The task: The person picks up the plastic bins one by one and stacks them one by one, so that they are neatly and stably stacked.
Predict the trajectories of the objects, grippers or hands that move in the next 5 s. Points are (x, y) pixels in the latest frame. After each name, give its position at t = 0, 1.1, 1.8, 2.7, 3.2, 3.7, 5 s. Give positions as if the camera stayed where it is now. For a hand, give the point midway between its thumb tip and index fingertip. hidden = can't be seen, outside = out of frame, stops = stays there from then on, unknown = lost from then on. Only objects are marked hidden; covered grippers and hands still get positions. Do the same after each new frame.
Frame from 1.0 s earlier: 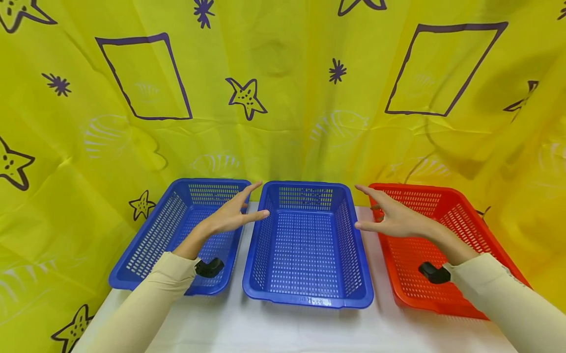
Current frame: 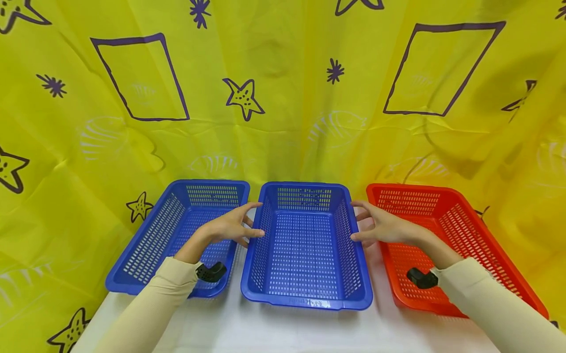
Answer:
blue plastic basket: (305, 247) (305, 247) (304, 247) (309, 243) (309, 235) (310, 228) (289, 222)
left hand: (266, 218) (263, 226) (263, 226) (263, 220) (261, 210) (258, 201) (236, 195)
right hand: (355, 220) (355, 229) (355, 229) (363, 221) (368, 213) (371, 204) (352, 198)

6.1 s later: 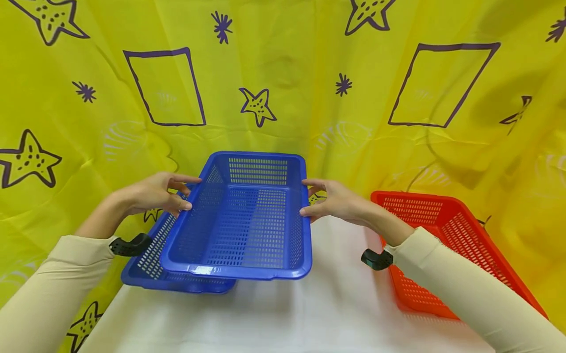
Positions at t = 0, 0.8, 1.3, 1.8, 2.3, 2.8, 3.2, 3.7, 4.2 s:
blue plastic basket: (248, 218) (209, 213) (198, 211) (196, 213) (197, 217) (199, 221) (199, 225) (200, 229) (200, 231)
left hand: (200, 194) (165, 190) (153, 190) (153, 192) (155, 198) (157, 204) (157, 209) (159, 212) (160, 214)
right hand: (305, 197) (267, 192) (255, 193) (251, 196) (249, 201) (247, 206) (247, 210) (247, 214) (246, 217)

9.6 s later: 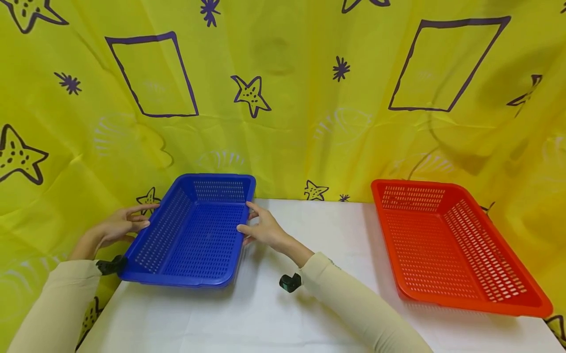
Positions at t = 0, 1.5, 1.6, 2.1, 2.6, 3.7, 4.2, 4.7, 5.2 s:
blue plastic basket: (199, 230) (212, 233) (214, 233) (227, 234) (245, 236) (303, 238) (316, 238) stops
blue plastic basket: (199, 232) (212, 235) (214, 235) (227, 236) (245, 238) (302, 240) (315, 240) (315, 241) hidden
left hand: (159, 215) (169, 218) (172, 218) (186, 220) (203, 221) (257, 221) (271, 221) (270, 221) (271, 212)
right hand: (246, 215) (260, 217) (263, 217) (277, 219) (296, 222) (353, 225) (368, 225) (367, 225) (369, 220)

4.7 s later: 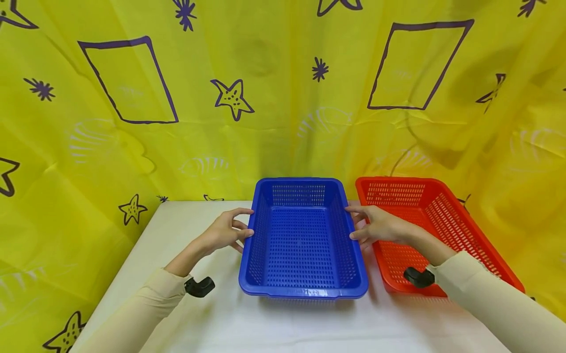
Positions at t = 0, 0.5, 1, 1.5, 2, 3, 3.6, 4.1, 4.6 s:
left hand: (257, 223) (257, 213) (265, 181) (286, 155) (321, 162) (388, 180) (390, 195) (382, 207) (382, 227)
right hand: (351, 222) (353, 218) (356, 195) (366, 174) (399, 173) (471, 178) (476, 198) (473, 210) (471, 218)

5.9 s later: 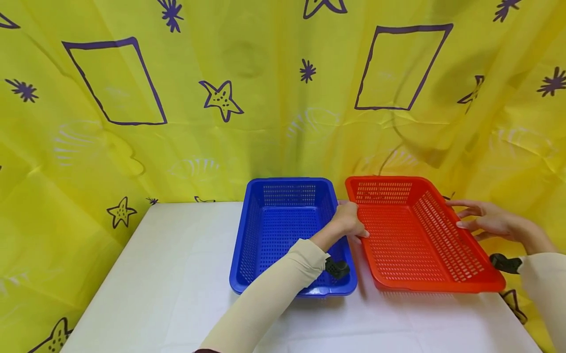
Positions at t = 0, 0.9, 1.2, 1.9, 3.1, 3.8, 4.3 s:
red plastic basket: (409, 233) (412, 229) (414, 224) (426, 205) (396, 203) (350, 205) (315, 208)
left hand: (368, 220) (368, 217) (366, 209) (372, 186) (338, 183) (293, 187) (261, 192)
right hand: (453, 215) (460, 210) (465, 204) (485, 175) (454, 176) (409, 178) (374, 182)

